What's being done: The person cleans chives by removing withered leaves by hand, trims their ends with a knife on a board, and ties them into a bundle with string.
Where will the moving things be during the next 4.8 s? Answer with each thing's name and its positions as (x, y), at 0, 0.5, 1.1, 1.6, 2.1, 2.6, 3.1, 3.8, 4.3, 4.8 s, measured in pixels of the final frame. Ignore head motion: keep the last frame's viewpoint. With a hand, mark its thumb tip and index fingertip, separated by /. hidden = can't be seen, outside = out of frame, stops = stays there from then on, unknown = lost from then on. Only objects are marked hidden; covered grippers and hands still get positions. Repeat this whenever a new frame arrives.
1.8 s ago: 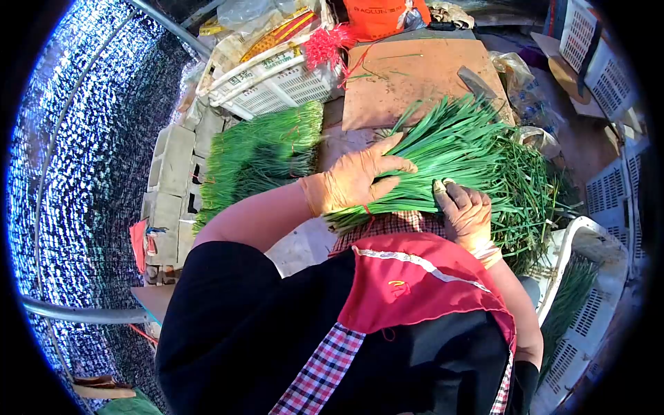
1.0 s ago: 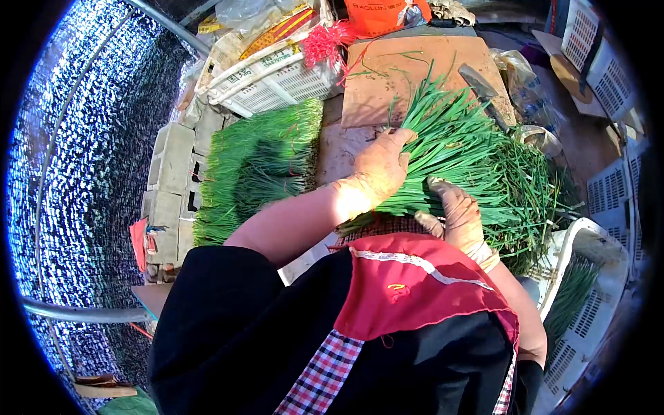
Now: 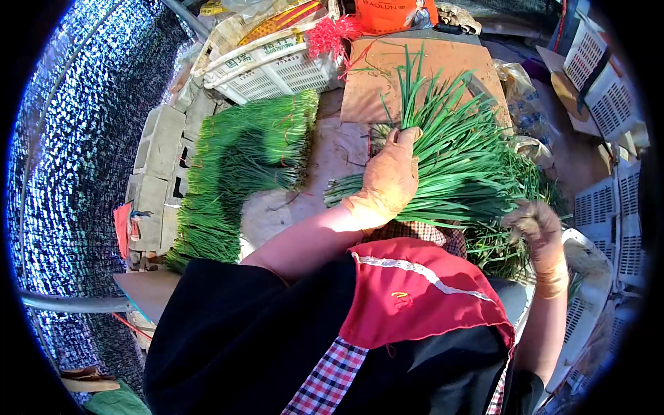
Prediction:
left hand: (411, 159)/(413, 131) (425, 169)/(429, 140) (422, 164)/(425, 137) (431, 167)/(434, 133) (424, 157)/(419, 128) (426, 157)/(415, 128) (428, 157)/(425, 133) (426, 157)/(420, 131) (427, 163)/(424, 134) (426, 164)/(421, 135)
right hand: (516, 221)/(517, 220) (447, 170)/(465, 155) (545, 212)/(549, 190) (463, 186)/(461, 170) (467, 165)/(468, 162) (441, 175)/(446, 170) (429, 181)/(426, 173) (416, 184)/(421, 177) (522, 179)/(534, 167) (455, 207)/(446, 188)

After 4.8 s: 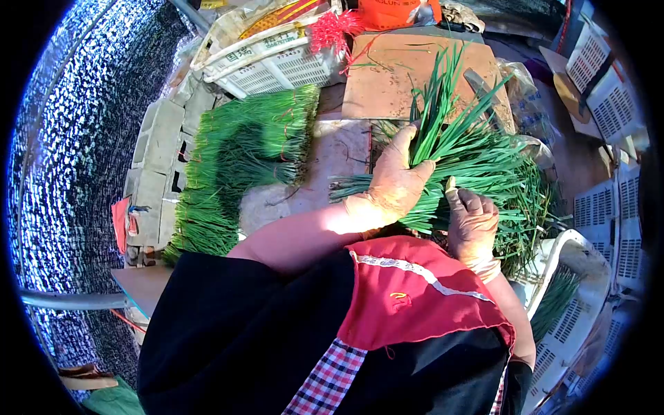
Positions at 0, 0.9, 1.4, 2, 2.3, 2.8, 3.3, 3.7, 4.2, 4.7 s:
chive bundle tied with red string: (438, 171) (429, 170) (427, 172) (427, 173) (423, 164) (427, 173) (439, 161) (436, 163) (451, 165) (442, 170)
left hand: (430, 162)/(426, 133) (433, 169)/(427, 135) (426, 162)/(420, 130) (426, 159)/(425, 131) (423, 154)/(420, 125) (418, 151)/(415, 118) (429, 162)/(405, 108) (413, 148)/(395, 107) (433, 183)/(434, 118) (429, 157)/(424, 146)
right hand: (458, 206)/(450, 186) (444, 180)/(438, 165) (438, 169)/(438, 165) (428, 182)/(425, 169) (411, 180)/(411, 170) (464, 147)/(465, 146) (455, 203)/(457, 173) (414, 219)/(431, 178) (415, 221)/(439, 172) (438, 198)/(461, 160)

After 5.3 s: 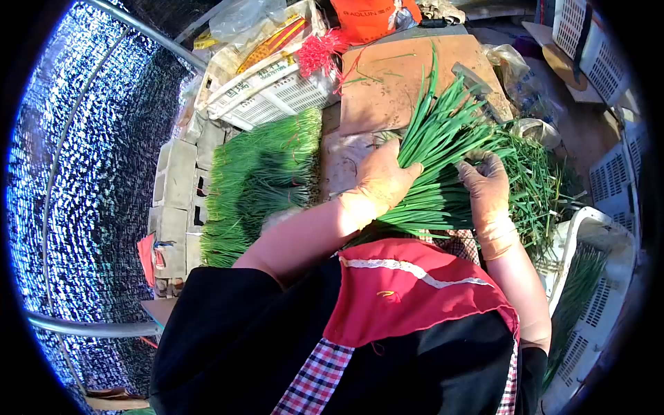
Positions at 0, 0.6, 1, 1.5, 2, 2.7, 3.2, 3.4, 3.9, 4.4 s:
left hand: (418, 166)/(406, 150) (418, 170)/(407, 152) (423, 169)/(406, 158) (419, 168)/(407, 150) (417, 171)/(411, 154) (418, 171)/(407, 155) (419, 171)/(408, 152) (420, 171)/(406, 157) (421, 173)/(407, 146) (423, 174)/(412, 137)
right hand: (459, 163)/(468, 152) (454, 164)/(472, 134) (433, 169)/(432, 163) (496, 162)/(509, 154) (503, 133)/(510, 112) (524, 137)/(524, 116) (468, 195)/(467, 163) (472, 187)/(475, 170) (504, 162)/(501, 155) (488, 207)/(493, 172)

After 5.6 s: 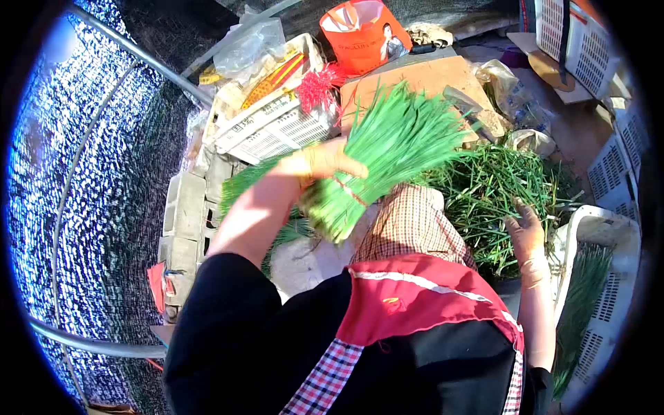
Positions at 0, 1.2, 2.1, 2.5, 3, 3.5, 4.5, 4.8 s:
chive bundle tied with red string: (379, 156) (435, 187) (424, 191) (421, 190) (415, 193) (416, 192) (419, 192) (413, 192)
left hand: (368, 181)/(389, 156) (412, 185)/(417, 159) (414, 195)/(422, 174) (407, 184)/(415, 151) (410, 189)/(418, 154) (413, 189)/(419, 153) (413, 188)/(417, 151) (407, 183)/(408, 149)
right hand: (501, 220)/(512, 201) (423, 241)/(426, 205) (416, 248)/(428, 201) (425, 235)/(436, 200) (474, 156)/(477, 150) (476, 160)/(477, 158) (499, 162)/(502, 142) (469, 172)/(474, 167)

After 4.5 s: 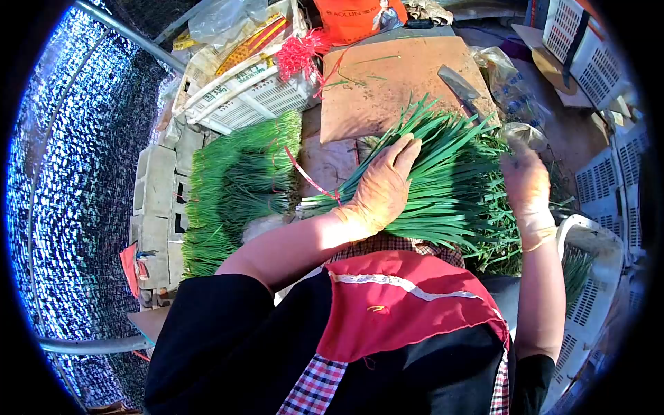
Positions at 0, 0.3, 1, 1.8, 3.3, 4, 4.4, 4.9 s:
chive bundle tied with red string: (413, 187) (406, 185) (403, 178) (418, 186) (413, 194) (409, 193) (403, 199) (405, 198)
left hand: (405, 180)/(416, 141) (399, 173)/(406, 137) (397, 174)/(406, 135) (400, 174)/(408, 138) (391, 177)/(390, 162) (395, 179)/(378, 166) (395, 182)/(385, 158) (397, 182)/(385, 156)
right hand: (502, 162)/(507, 141) (468, 167)/(473, 162) (433, 210)/(434, 212) (527, 198)/(528, 195) (394, 222)/(407, 172) (391, 231)/(425, 177) (427, 200)/(436, 205) (435, 188)/(441, 174)

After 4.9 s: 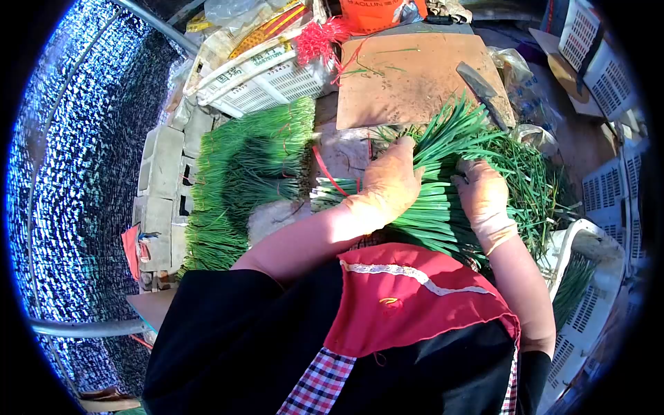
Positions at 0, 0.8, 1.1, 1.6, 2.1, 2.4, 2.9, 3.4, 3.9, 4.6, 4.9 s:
chive bundle tied with red string: (425, 187) (423, 182) (425, 181) (442, 189) (438, 186) (438, 185) (437, 190) (437, 188) (441, 191) (426, 185) (431, 187)
left hand: (418, 169)/(408, 143) (415, 157)/(403, 155) (414, 156)/(400, 152) (435, 187)/(435, 181) (432, 193)/(430, 168) (434, 197)/(427, 164) (433, 202)/(429, 166) (436, 205)/(433, 168) (435, 206)/(433, 169) (429, 210)/(427, 156) (430, 213)/(427, 153)
right hand: (455, 179)/(461, 165) (451, 154)/(457, 149) (548, 153)/(552, 133) (437, 238)/(448, 202) (428, 230)/(453, 187) (439, 231)/(452, 200) (480, 194)/(481, 183) (478, 197)/(478, 192) (516, 192)/(518, 177) (440, 227)/(444, 198) (444, 224)/(448, 203)

